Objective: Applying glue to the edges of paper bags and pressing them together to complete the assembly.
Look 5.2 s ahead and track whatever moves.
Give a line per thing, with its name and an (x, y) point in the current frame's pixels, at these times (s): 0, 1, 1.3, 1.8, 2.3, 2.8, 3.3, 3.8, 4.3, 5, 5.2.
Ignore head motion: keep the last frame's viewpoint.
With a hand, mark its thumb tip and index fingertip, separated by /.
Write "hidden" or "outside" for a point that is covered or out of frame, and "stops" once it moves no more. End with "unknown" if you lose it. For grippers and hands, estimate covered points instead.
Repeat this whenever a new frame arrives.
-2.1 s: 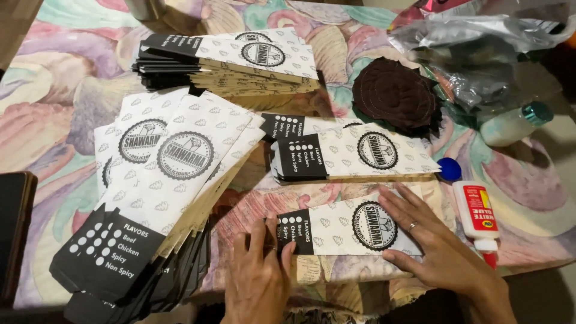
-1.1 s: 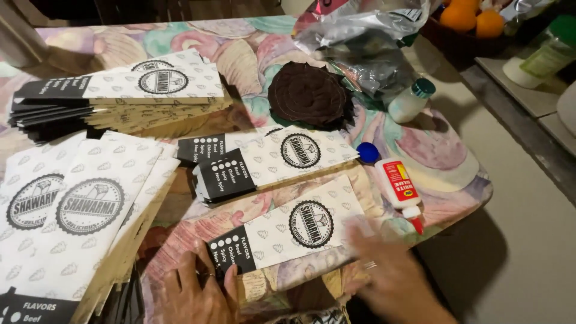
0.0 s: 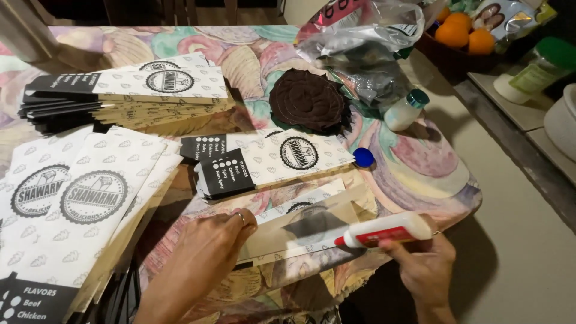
white glue bottle with red nozzle: (385, 231) (294, 250) (268, 248) (368, 270) (395, 204) (402, 204) stops
shawarma paper bag: (292, 229) (288, 222) (285, 219) (277, 230) (259, 244) (91, 223) (81, 230) stops
shawarma paper bag: (273, 162) (273, 162) (273, 162) (273, 162) (273, 162) (286, 195) (285, 226) stops
left hand: (247, 233)/(241, 233) (234, 223)/(241, 227) (235, 223)/(241, 227) (263, 294)/(263, 253) (196, 289)/(182, 283) (56, 281)/(50, 268) (245, 273)/(252, 260) (248, 274)/(255, 254) (258, 269)/(261, 257) (273, 240)/(277, 215) (267, 241)/(275, 216)
right hand: (385, 245)/(398, 224) (292, 262)/(307, 245) (276, 260)/(287, 243) (374, 274)/(366, 239) (387, 187)/(397, 168) (342, 215)/(308, 193) (353, 255)/(348, 242) (351, 253)/(350, 245) (344, 246)/(348, 242) (310, 249)/(298, 210) (311, 247)/(298, 205)

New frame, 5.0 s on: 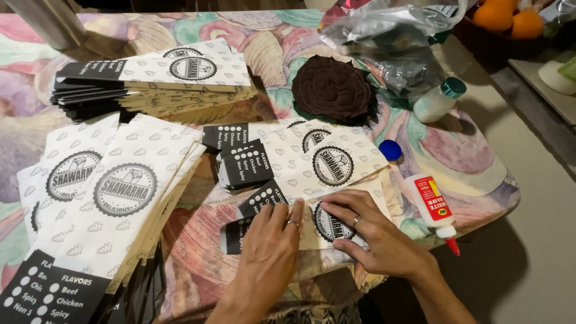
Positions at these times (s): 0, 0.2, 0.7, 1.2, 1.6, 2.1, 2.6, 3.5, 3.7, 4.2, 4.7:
white glue bottle with red nozzle: (432, 203) (432, 203) (432, 203) (432, 203) (432, 196) (469, 220) (432, 226) (304, 246) (293, 248) (397, 272) (435, 190)
shawarma paper bag: (308, 225) (309, 223) (308, 220) (307, 220) (307, 223) (306, 221) (313, 222) (318, 212) (316, 208) (307, 225) (282, 241)
left hand: (292, 233)/(297, 208) (286, 234)/(294, 209) (297, 237)/(287, 218) (260, 243)/(238, 209) (274, 265)/(275, 250) (265, 260)/(281, 252) (268, 224)/(263, 227) (248, 226)/(269, 218) (268, 222)/(272, 219) (279, 285)/(285, 257) (226, 289)/(224, 277)
right hand: (331, 245)/(320, 204) (331, 243)/(320, 200) (332, 241)/(323, 193) (357, 237)/(376, 177) (428, 210)/(443, 185) (478, 233)/(490, 219) (434, 235)/(450, 216) (308, 256)/(316, 239) (298, 262)/(303, 235) (412, 273)/(395, 238) (429, 184)/(428, 172)

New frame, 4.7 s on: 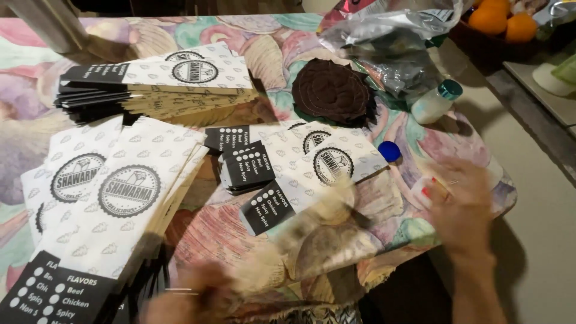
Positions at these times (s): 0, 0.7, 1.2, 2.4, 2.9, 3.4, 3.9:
white glue bottle with red nozzle: (434, 189) (442, 200) (477, 208) (385, 237) (278, 266) (428, 194) (427, 192)
shawarma paper bag: (284, 241) (103, 207) stops
shawarma paper bag: (306, 180) (296, 225) (300, 226) (302, 225) (311, 225) (301, 227) (300, 225)
left hand: (228, 289)/(227, 277) (263, 268)/(263, 237) (270, 260)/(288, 240) (273, 224)/(260, 238) (273, 231)/(269, 238) (303, 282)/(305, 241) (284, 293)/(273, 238)
right hand: (428, 183)/(426, 171) (359, 255)/(356, 225) (457, 215)/(476, 204) (379, 246)/(401, 234) (278, 283)/(292, 253) (433, 190)/(452, 179) (348, 262)/(344, 231)

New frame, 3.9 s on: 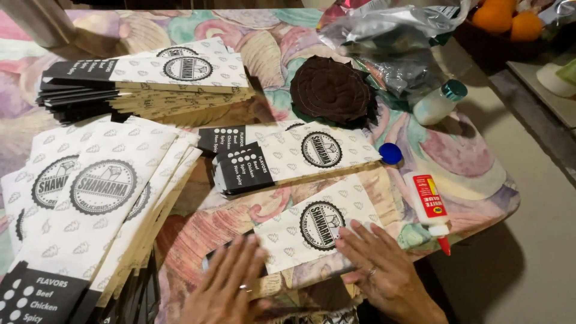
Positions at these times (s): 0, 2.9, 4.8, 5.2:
white glue bottle with red nozzle: (428, 202) hidden hidden (471, 233)
shawarma paper bag: (295, 234) (295, 234) (113, 227) (113, 227)
shawarma paper bag: (295, 156) (295, 156) (321, 235) (314, 236)
left hand: (277, 306)/(267, 249) (271, 262)/(257, 240) (297, 255)/(290, 249) (312, 280)/(297, 265)

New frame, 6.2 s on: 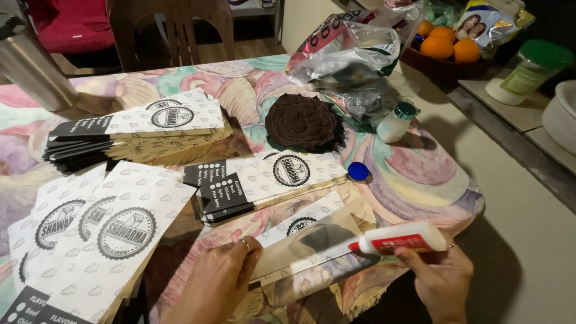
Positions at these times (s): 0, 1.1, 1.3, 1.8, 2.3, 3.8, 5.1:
white glue bottle with red nozzle: (399, 240) (263, 279) (345, 245) (398, 210) stops
shawarma paper bag: (297, 248) (300, 240) (286, 244) (285, 248) (283, 247) (234, 195) (68, 265)
shawarma paper bag: (266, 179) (266, 179) (266, 179) (266, 179) (266, 179) (266, 179) (276, 241)
left hand: (256, 254)/(254, 257) (242, 256)/(253, 250) (263, 270)/(264, 263) (297, 313)/(280, 263) (288, 316)/(262, 261) (211, 288)/(170, 228) (193, 277)/(188, 259)
right hand: (397, 252)/(411, 235) (268, 293)/(285, 257) (362, 246)/(371, 251) (376, 239)/(374, 221) (339, 281)/(339, 237) (298, 244)/(313, 258) (322, 263)/(304, 245)

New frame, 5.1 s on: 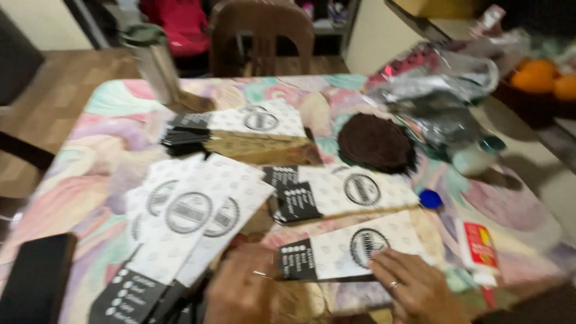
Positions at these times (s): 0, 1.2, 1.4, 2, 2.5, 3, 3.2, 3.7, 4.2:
white glue bottle with red nozzle: (479, 252) (478, 283) (501, 285) (379, 287) (402, 258) (478, 246) stops
shawarma paper bag: (342, 252) (358, 266) (360, 263) (360, 251) (348, 253) (345, 264) (347, 262) (351, 291) outside
left hand: (278, 267)/(273, 249) (326, 256)/(313, 264) (325, 253)/(313, 260) (319, 248)/(311, 259) (322, 269)/(316, 270) outside/(341, 268) outside/(338, 266) (339, 313)/(327, 314) outside
right hand: (389, 283)/(371, 261) (467, 296)/(482, 273) (491, 296)/(513, 277) (374, 298)/(394, 286) (423, 267)/(422, 259) (430, 280)/(440, 258) (387, 305)/(387, 273) (407, 319)/(396, 301) outside

